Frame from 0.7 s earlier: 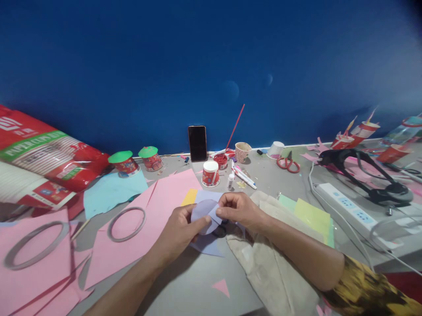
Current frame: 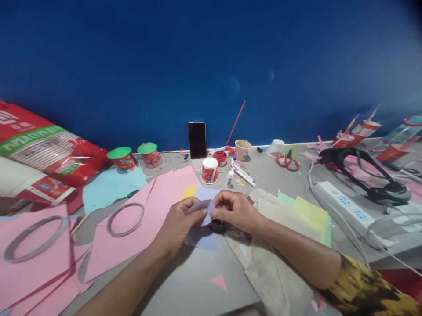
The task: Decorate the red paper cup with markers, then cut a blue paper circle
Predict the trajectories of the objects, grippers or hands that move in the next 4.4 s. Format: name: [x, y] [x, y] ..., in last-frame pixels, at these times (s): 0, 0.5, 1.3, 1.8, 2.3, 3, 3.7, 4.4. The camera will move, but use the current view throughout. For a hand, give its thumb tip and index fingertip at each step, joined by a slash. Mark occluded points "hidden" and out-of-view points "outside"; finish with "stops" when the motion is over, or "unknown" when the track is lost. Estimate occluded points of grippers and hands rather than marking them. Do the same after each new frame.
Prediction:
blue paper circle: [202, 212] [205, 214] [205, 211] [204, 215] [204, 218] [208, 224] [207, 225] [205, 226]
left hand: [213, 212]/[202, 214] [213, 206]/[206, 202] [208, 202]/[199, 208] [207, 204]/[204, 208] [206, 207]/[199, 214] [213, 214]/[208, 210] [211, 213]/[207, 217] [210, 212]/[204, 217]
right hand: [206, 215]/[214, 210] [212, 216]/[222, 218] [212, 206]/[217, 210] [211, 211]/[216, 214] [209, 213]/[213, 213] [210, 214]/[217, 219] [208, 218]/[216, 221] [209, 219]/[214, 222]

